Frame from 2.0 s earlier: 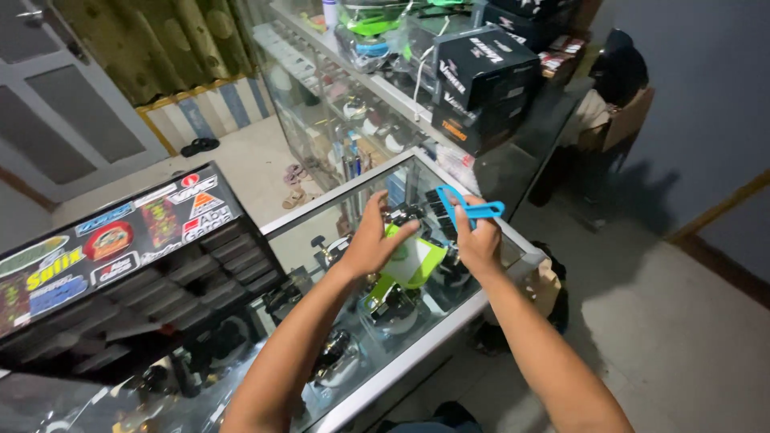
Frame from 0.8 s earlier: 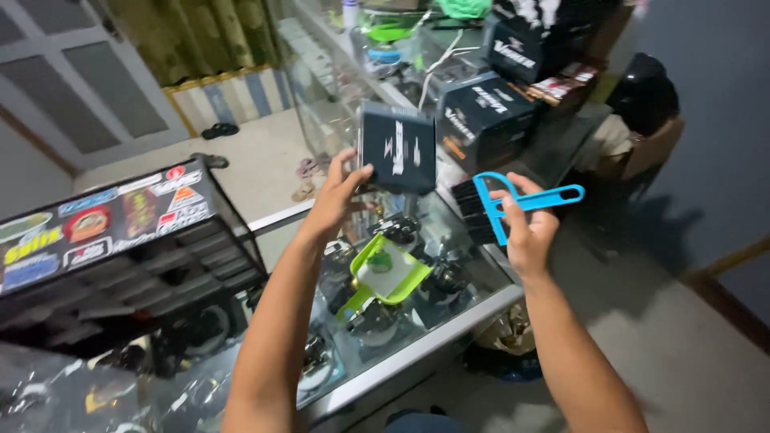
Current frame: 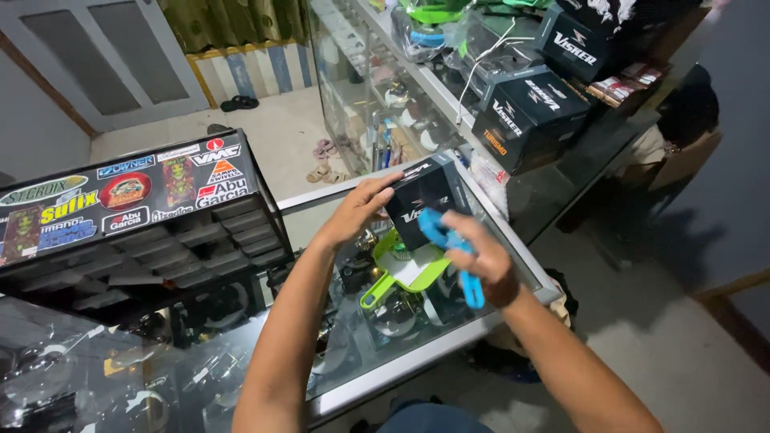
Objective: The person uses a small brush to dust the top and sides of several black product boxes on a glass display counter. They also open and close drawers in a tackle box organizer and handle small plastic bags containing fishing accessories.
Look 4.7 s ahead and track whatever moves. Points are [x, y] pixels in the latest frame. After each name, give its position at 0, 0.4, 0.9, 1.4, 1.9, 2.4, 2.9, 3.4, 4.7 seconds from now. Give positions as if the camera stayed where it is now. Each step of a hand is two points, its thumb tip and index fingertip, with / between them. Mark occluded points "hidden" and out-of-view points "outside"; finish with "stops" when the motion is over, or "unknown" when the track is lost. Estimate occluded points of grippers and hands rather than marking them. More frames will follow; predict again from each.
blue hand brush: [451, 247] [442, 258] [463, 218] [431, 239] [417, 263] [500, 198] [453, 214] [482, 218] [510, 233]
dark Visker box: [426, 202] [432, 192] [434, 199] [443, 187] [438, 191] [435, 201] [429, 193] [414, 184] [434, 170]
left hand: [392, 190]/[399, 172] [396, 188]/[404, 166] [404, 192]/[411, 169] [407, 192]/[415, 167] [401, 186]/[409, 164] [398, 185]/[408, 167] [392, 180]/[403, 163] [365, 169]/[381, 183] [415, 162]/[397, 164]
right hand: [460, 255]/[445, 222] [441, 263]/[434, 266] [469, 225]/[459, 227] [432, 248]/[421, 243] [420, 269]/[411, 272] [495, 200]/[491, 208] [455, 215]/[451, 225] [475, 215]/[486, 224] [506, 232]/[507, 232]

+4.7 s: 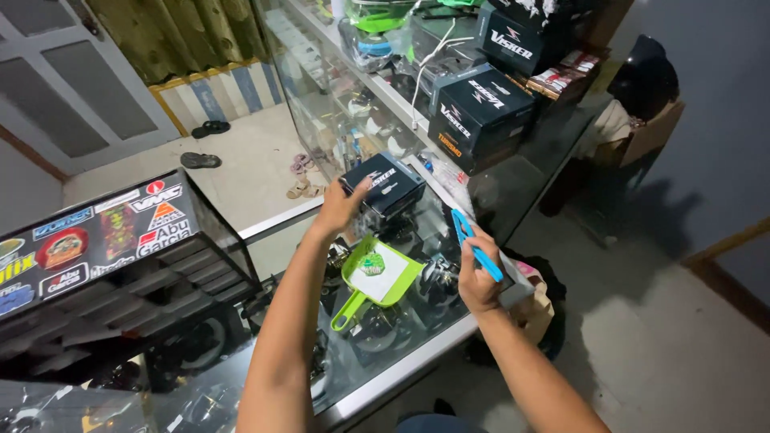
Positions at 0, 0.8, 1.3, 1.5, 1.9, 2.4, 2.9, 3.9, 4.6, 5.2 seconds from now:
blue hand brush: [470, 242] [474, 236] [485, 235] [485, 235] [484, 237] [487, 231] [449, 213] [387, 272] [402, 237] [383, 262]
dark Visker box: [383, 189] [405, 180] stops
dark Visker box: [481, 108] [481, 108] [481, 108] [481, 108] [480, 110] [399, 150] [366, 200] [372, 200] [373, 205] [367, 201]
left hand: [370, 180]/[355, 182] [411, 210]/[377, 165] [462, 169]/[422, 119] [490, 159]/[452, 89] [485, 156]/[460, 89] [398, 212]/[364, 141] [345, 226]/[330, 193] [337, 218]/[325, 180] [338, 216]/[329, 185] [334, 227]/[325, 198]
right hand: [466, 241]/[468, 241] [471, 233]/[474, 230] [487, 229]/[495, 224] [487, 229]/[495, 225] [486, 230]/[493, 226] [489, 227]/[500, 221] [446, 207]/[453, 201] [380, 287]/[365, 263] [411, 267]/[387, 223] [380, 280]/[366, 253]

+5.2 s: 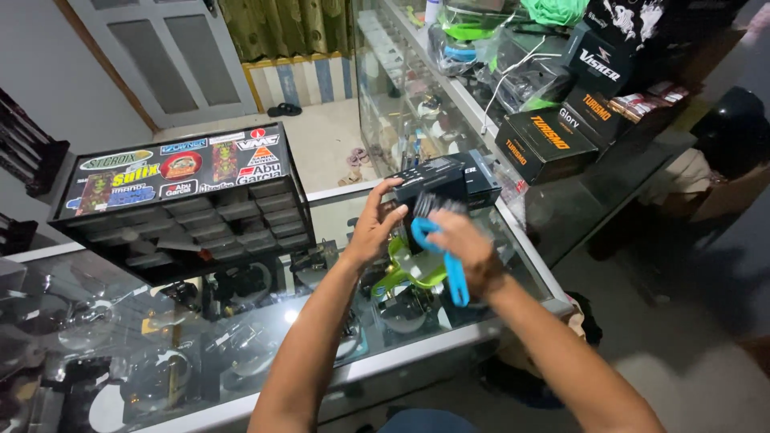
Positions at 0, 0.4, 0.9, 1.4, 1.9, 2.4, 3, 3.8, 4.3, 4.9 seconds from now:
blue hand brush: [440, 247] [446, 231] [444, 234] [437, 249] [451, 256] [479, 233] [463, 192] [479, 260] [526, 252] [524, 256]
dark Visker box: [431, 192] [422, 207] [419, 208] [432, 195] [432, 209] [426, 211] [426, 215] [391, 194] [452, 167] [476, 164]
left hand: [401, 207]/[397, 180] [401, 210]/[397, 183] [397, 210]/[392, 182] [396, 210]/[402, 191] [400, 207]/[392, 188] [396, 206]/[391, 187] [414, 233]/[391, 179] [337, 184]/[339, 172] [414, 146]/[405, 151] [439, 140]/[432, 150]
right hand: [436, 262]/[426, 236] [445, 239]/[434, 221] [443, 230]/[431, 222] [442, 279]/[424, 236] [430, 252]/[423, 249] [462, 226]/[462, 221] [444, 197]/[446, 185] [465, 254]/[464, 245] [519, 245]/[528, 238] [512, 244]/[522, 238]

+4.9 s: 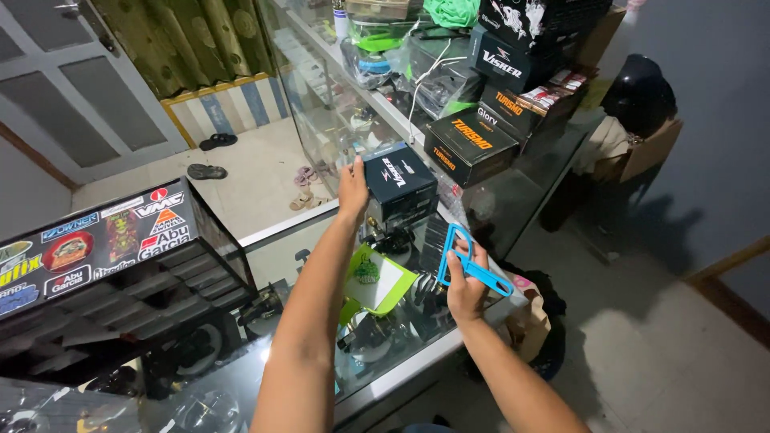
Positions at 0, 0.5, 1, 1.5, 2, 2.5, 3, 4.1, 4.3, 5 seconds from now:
blue hand brush: [464, 261] [469, 260] [482, 260] [495, 267] [539, 259] [409, 258] [399, 244] [400, 240] [401, 209] [344, 241]
black and orange Turismo box: [472, 146] [472, 146] [472, 146] [473, 142] [449, 158] [344, 248] [314, 271] [304, 271] [317, 286] [300, 279]
left hand: [362, 158]/[360, 167] [377, 151]/[362, 140] [484, 190]/[460, 143] [456, 188]/[470, 148] [423, 177]/[420, 168] [302, 228]/[304, 213] [270, 240]/[280, 230] [251, 244]/[263, 233] [294, 261]/[266, 224] [291, 269]/[248, 226]
right hand: [450, 251]/[460, 243] [464, 252]/[474, 244] [478, 250]/[487, 244] [494, 257]/[503, 251] [540, 254]/[554, 248] [394, 256]/[401, 230] [389, 249]/[389, 240] [388, 245]/[386, 236] [381, 212]/[378, 200] [335, 252]/[328, 247]

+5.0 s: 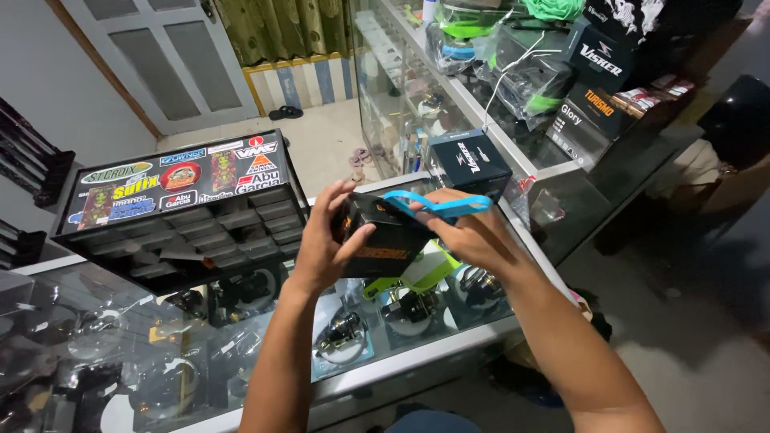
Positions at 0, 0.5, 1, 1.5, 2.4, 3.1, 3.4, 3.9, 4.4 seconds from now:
blue hand brush: [431, 208] [486, 249] [446, 263] [473, 260] [497, 210] [416, 293] [485, 276] [485, 270] [489, 270]
black and orange Turismo box: [383, 237] [388, 206] [391, 213] [384, 217] [400, 216] [386, 198] [378, 188] [403, 192] [411, 178]
left hand: [375, 227]/[345, 181] [332, 195]/[348, 185] [350, 204]/[347, 197] [349, 207]/[337, 187] [358, 211]/[351, 188] [359, 218]/[349, 226] [352, 199]/[350, 212] [399, 202]/[373, 208] [411, 232]/[371, 214]
right hand: [421, 217]/[415, 211] [468, 245]/[483, 229] [438, 274]/[436, 259] [460, 254]/[462, 257] [483, 203]/[493, 200] [424, 302]/[411, 281] [474, 260]/[472, 266] [476, 258]/[476, 262] [479, 258]/[479, 261]

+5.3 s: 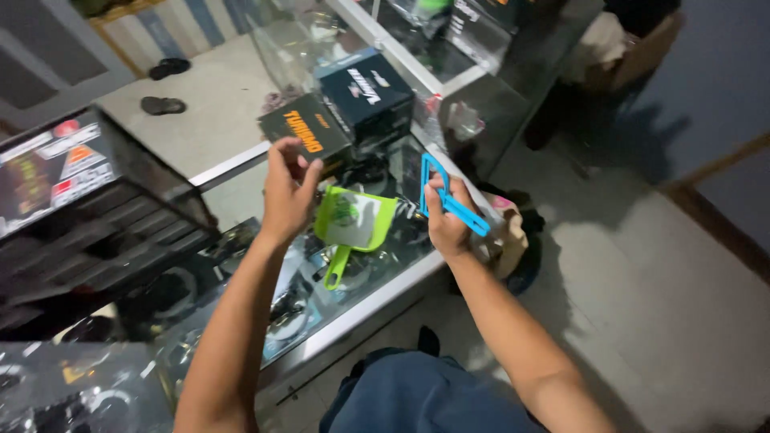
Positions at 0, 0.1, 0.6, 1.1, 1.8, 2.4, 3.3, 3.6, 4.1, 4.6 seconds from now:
blue hand brush: [442, 195] [455, 186] [552, 157] outside outside outside [403, 165] [421, 165] [407, 190] [358, 166]
black box with white artwork: outside outside outside outside outside outside [333, 178] [317, 190] [291, 178] [311, 188]
left hand: [318, 163]/[300, 144] [336, 142]/[321, 124] [471, 50]/[461, 24] outside outside [444, 1]/outside [325, 205]/[285, 157] [272, 187]/[226, 142] [237, 183]/[208, 147] [272, 181]/[241, 140]
right hand: [431, 185]/[432, 185] [447, 179]/[449, 181] [548, 145]/[549, 141] outside outside outside [390, 151]/[384, 146] [412, 162]/[410, 162] [397, 176]/[393, 184] [328, 150]/[322, 155]

